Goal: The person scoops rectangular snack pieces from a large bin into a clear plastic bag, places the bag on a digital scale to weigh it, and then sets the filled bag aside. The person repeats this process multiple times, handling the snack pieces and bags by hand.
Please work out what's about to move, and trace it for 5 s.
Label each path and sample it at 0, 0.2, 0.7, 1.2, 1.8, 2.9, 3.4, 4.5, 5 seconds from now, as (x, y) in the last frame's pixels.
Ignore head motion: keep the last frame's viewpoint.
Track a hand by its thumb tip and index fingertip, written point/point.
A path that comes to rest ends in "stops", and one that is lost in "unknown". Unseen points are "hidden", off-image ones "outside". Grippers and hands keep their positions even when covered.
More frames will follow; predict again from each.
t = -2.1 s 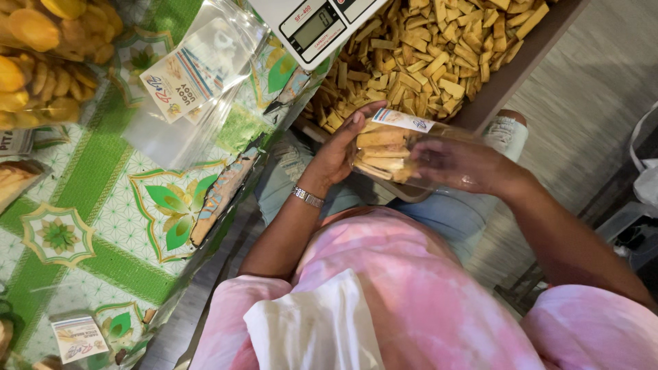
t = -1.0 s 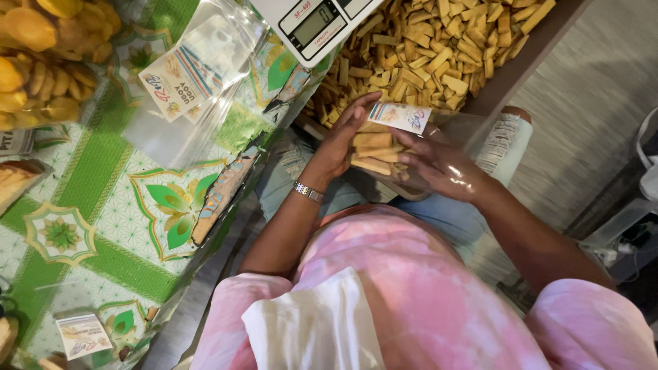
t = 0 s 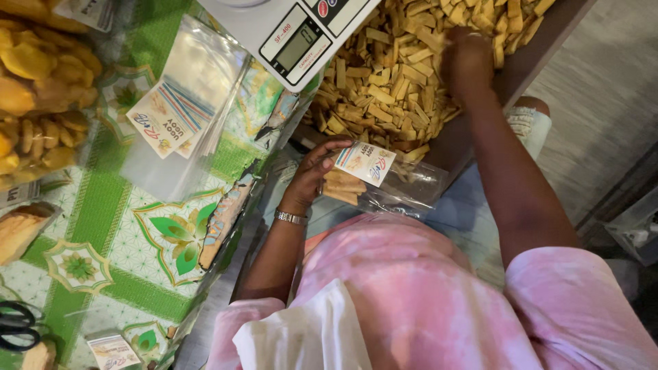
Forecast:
clear labeled bag of snack sticks: (378, 180) (379, 182) (376, 181) (374, 181) (373, 177) (370, 176) (365, 173) (364, 139) (403, 163)
handful of rectangular snack pieces: hidden hidden hidden hidden (380, 51) (359, 69) hidden (447, 65) (445, 171)
left hand: (331, 161)/(348, 145) (333, 161)/(348, 144) (329, 159)/(345, 144) (329, 159)/(344, 144) (326, 156)/(343, 143) (322, 155)/(338, 141) (315, 151)/(333, 138) (293, 131)/(316, 112) (333, 142)/(354, 118)
right hand: (455, 53)/(450, 37) (417, 83)/(420, 63) (393, 97)/(388, 90) (414, 72)/(422, 45) (382, 63)/(387, 42) (360, 85)/(366, 64) (332, 89)/(341, 64) (430, 75)/(449, 55) (444, 206)/(443, 184)

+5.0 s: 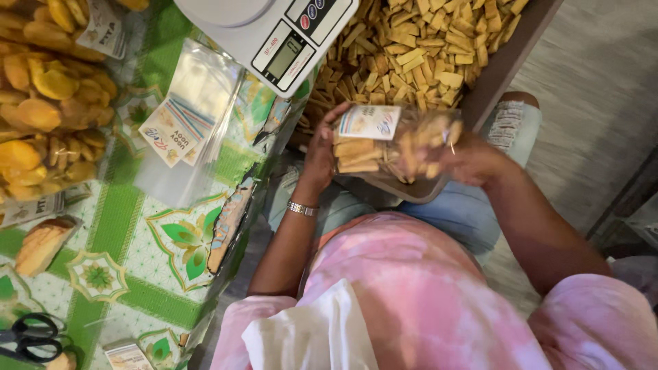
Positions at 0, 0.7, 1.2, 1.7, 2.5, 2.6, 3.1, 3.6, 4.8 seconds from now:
clear labeled bag of snack sticks: (391, 142) (419, 145) (381, 137) (389, 141) (393, 140) (388, 142) (384, 138) (387, 144) (406, 116)
handful of rectangular snack pieces: (428, 142) (430, 162) hidden hidden hidden hidden hidden hidden hidden
left hand: (324, 130)/(345, 108) (381, 102)/(407, 110) (331, 101)/(357, 96) (343, 105)/(367, 96) (342, 110)/(368, 97) (345, 107)/(369, 95) (339, 112)/(367, 95) (343, 107)/(368, 96) (340, 90)/(370, 64)
right hand: (430, 175)/(428, 155) (456, 144)/(442, 132) (404, 132)/(392, 116) (400, 133)/(397, 129) (403, 151)/(393, 135) (410, 161)/(393, 139) (392, 157)/(391, 142) (392, 151)/(385, 140) (408, 130)/(400, 117)

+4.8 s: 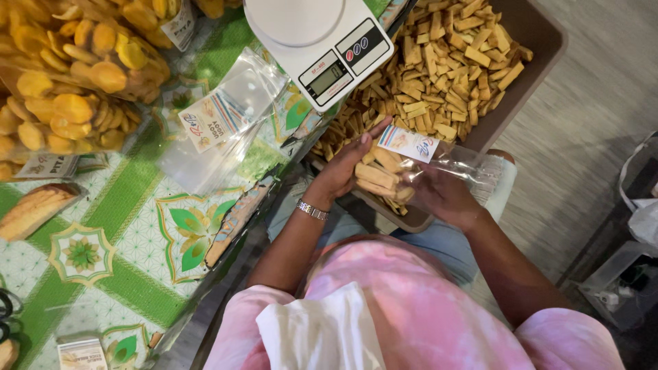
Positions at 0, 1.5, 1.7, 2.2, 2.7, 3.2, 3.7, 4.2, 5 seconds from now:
clear labeled bag of snack sticks: (413, 168) (406, 173) (406, 164) (390, 145) (379, 178) (333, 215) (323, 227) (326, 223) (324, 219)
left hand: (367, 136)/(390, 122) (366, 140)/(381, 131) (372, 144)/(384, 126) (338, 139)/(347, 115) (331, 161)/(343, 137) (293, 194)/(315, 180) (277, 203)/(306, 188) (282, 197)/(309, 182) (279, 191)/(305, 178)
right hand: (413, 181)/(405, 169) (415, 172)/(424, 158) (415, 168)/(406, 156) (494, 139)/(477, 137) (378, 163)/(374, 156) (397, 184)/(397, 172) (397, 182)/(390, 166) (379, 163)/(388, 151) (411, 130)/(407, 125)

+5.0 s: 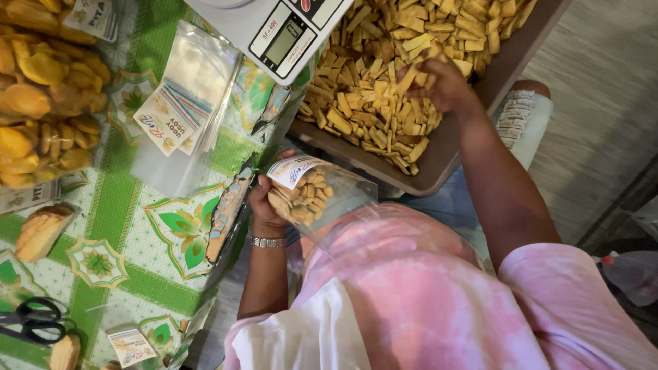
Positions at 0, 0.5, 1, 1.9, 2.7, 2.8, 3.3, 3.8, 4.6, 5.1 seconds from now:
clear labeled bag of snack sticks: (317, 197) (317, 193) (317, 194) (326, 174) (397, 146) (392, 146) (389, 144) (388, 147) (400, 156) (402, 157)
handful of rectangular snack pieces: (413, 74) (395, 77) (370, 102) hidden (420, 143) (405, 148) (395, 147) (399, 156) hidden hidden
left hand: (259, 178)/(292, 152) (257, 178)/(291, 151) (258, 177)/(291, 151) (272, 159)/(301, 136) (321, 138)/(346, 105) (316, 130)/(345, 105) (318, 123)/(352, 99) (345, 128)/(359, 98) (331, 138)/(366, 105) (334, 134)/(376, 103)
right hand: (418, 64)/(417, 54) (379, 92)/(399, 73) (372, 115)/(374, 95) (338, 132)/(348, 119) (409, 167)/(405, 113) (415, 168)/(405, 113) (423, 156)/(412, 131) (426, 154)/(413, 138) (434, 176)/(414, 148) (417, 172)/(407, 152)

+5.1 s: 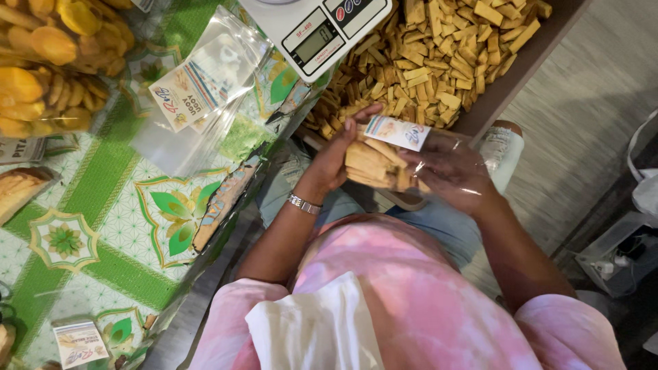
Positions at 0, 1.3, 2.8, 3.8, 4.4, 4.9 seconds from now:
left hand: (351, 124)/(384, 108) (371, 129)/(378, 111) (365, 124)/(374, 109) (359, 118)/(376, 106) (353, 114)/(372, 106) (360, 116)/(377, 105)
right hand: (413, 174)/(406, 155) (421, 169)/(419, 156) (418, 174)/(415, 148) (429, 158)/(420, 149) (428, 182)/(424, 165) (430, 171)/(433, 157)

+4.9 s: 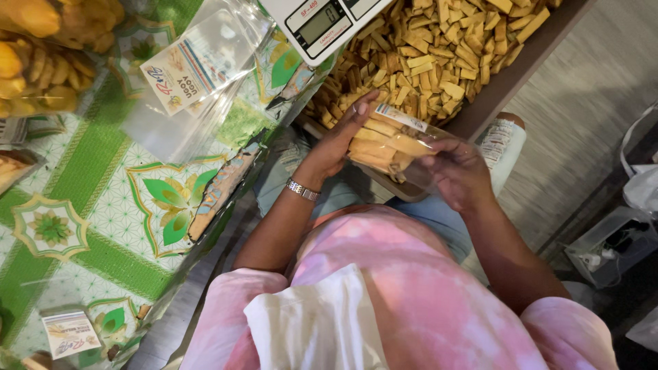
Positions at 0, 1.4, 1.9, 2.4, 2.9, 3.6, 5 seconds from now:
clear labeled bag of snack sticks: (397, 145) (405, 156) (408, 152) (412, 153) (413, 161) (409, 153) (409, 151)
left hand: (362, 106)/(379, 95) (366, 120)/(390, 137) (385, 117)/(389, 109) (391, 123)/(398, 112) (396, 128)/(405, 118) (384, 122)/(390, 115) (392, 126)/(396, 108)
right hand: (430, 165)/(434, 151) (429, 174)/(420, 152) (414, 163)/(417, 155) (417, 173)/(418, 163) (410, 180)/(410, 165) (425, 172)/(427, 164) (419, 169)/(425, 170)

